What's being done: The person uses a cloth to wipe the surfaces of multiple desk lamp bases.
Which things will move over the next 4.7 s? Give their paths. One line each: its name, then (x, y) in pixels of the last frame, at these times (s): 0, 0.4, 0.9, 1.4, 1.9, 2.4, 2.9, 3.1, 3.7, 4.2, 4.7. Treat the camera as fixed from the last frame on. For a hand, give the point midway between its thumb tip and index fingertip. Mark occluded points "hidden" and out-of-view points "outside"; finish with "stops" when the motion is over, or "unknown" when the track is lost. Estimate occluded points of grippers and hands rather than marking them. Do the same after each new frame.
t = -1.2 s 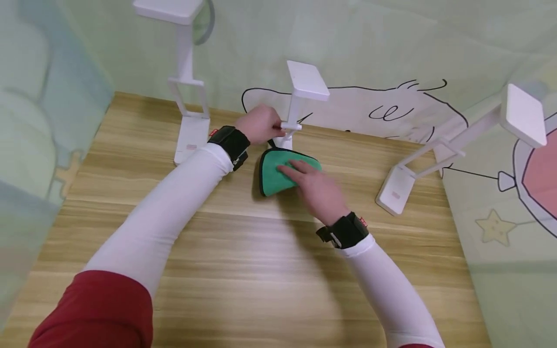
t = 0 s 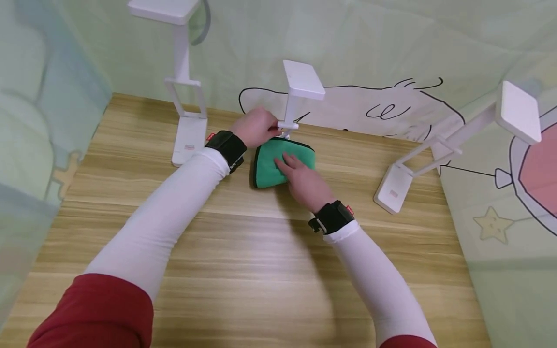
green cloth with black trim: (284, 162) (278, 174) (269, 166) (277, 160) (286, 169) (273, 176) (273, 160) (276, 160) (286, 171) (273, 177) (270, 162)
right hand: (289, 169) (283, 181) (276, 173) (283, 165) (295, 175) (281, 182) (280, 165) (283, 166) (296, 178) (283, 183) (277, 168)

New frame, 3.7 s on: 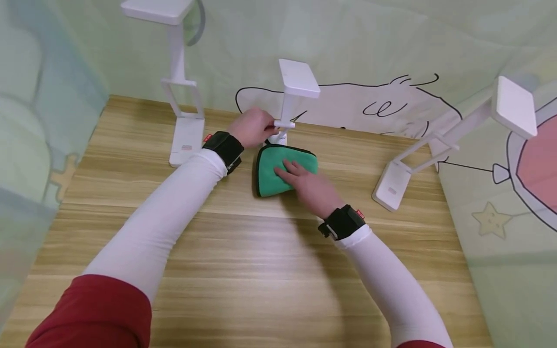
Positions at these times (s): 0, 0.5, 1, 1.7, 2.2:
green cloth with black trim: (284, 170) (271, 176) (267, 161) (282, 162) (282, 173)
right hand: (294, 177) (281, 182) (274, 167) (292, 169) (291, 180)

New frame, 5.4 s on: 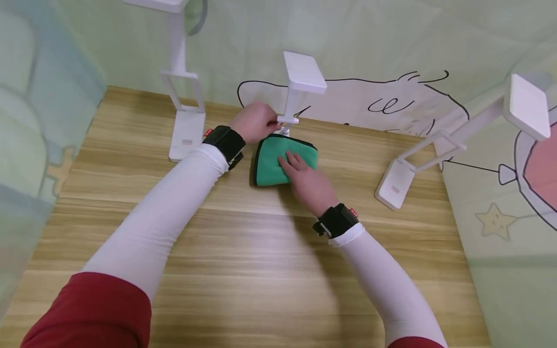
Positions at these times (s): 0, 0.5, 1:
green cloth with black trim: (284, 159) (277, 167) (271, 157)
right hand: (293, 167) (280, 181) (274, 166)

